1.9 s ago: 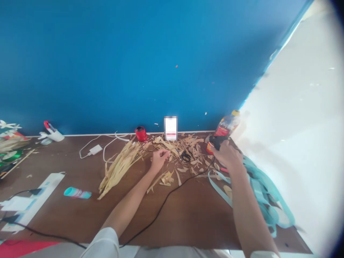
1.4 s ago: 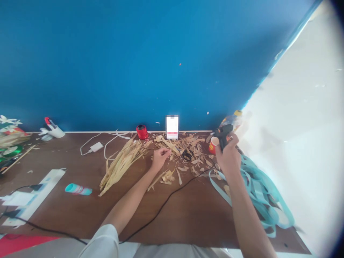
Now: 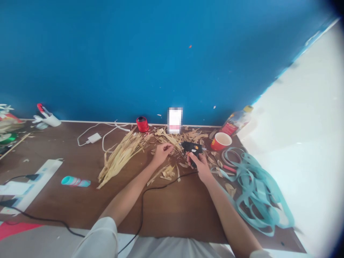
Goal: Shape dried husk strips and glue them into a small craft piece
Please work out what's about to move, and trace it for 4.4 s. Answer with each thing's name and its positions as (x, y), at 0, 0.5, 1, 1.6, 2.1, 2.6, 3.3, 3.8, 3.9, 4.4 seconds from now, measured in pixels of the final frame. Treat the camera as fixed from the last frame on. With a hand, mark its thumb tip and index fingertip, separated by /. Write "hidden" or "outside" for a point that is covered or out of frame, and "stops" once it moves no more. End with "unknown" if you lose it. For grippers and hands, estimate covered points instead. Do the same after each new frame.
right hand: (191, 154)/(187, 156) (186, 155)/(185, 159) (186, 156)/(186, 163) (190, 155)/(188, 158) (188, 157)/(186, 159) (187, 157)/(186, 156) (185, 158)/(186, 153) (188, 156)/(189, 152) (190, 155)/(191, 151) (197, 157)/(201, 145)

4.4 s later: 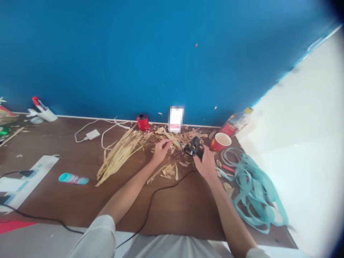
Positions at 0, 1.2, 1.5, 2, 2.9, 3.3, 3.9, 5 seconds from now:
black hot glue gun: (196, 147) (225, 139) stops
right hand: (197, 156)/(201, 144) (225, 146)/(232, 141) (193, 146)/(192, 144) (180, 138)/(179, 137) stops

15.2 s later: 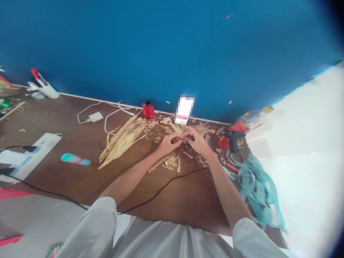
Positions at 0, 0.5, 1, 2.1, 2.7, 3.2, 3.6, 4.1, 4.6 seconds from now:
left hand: (182, 142)/(183, 140) (182, 142)/(183, 139) (182, 142)/(184, 141) (182, 142)/(183, 139) (181, 139)/(180, 141) (174, 133)/(173, 132) (182, 140)/(182, 140) (179, 138)/(179, 140) (178, 136)/(178, 140)
right hand: (186, 138)/(184, 127) (186, 137)/(186, 129) (186, 137)/(188, 128) (185, 138)/(188, 127) (183, 139)/(186, 127) (186, 137)/(189, 126) (185, 136)/(186, 133) (203, 126)/(201, 136) (190, 133)/(188, 130)

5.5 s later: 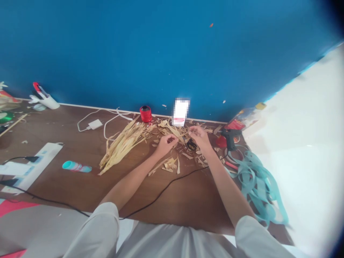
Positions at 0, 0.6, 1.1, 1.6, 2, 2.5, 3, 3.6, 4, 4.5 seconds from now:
black hot glue gun: (230, 136) (230, 136) (230, 136) (232, 137) (225, 138) (226, 134) (230, 122) (200, 122) (202, 126) (195, 128)
right hand: (190, 132)/(190, 128) (181, 141)/(180, 141) (181, 139)/(180, 134) (227, 131)/(234, 133) (222, 138)/(231, 136) (226, 139)/(231, 131) (230, 123)/(235, 114) (206, 129)/(205, 122) (202, 130)/(200, 127) (193, 132)/(195, 125)

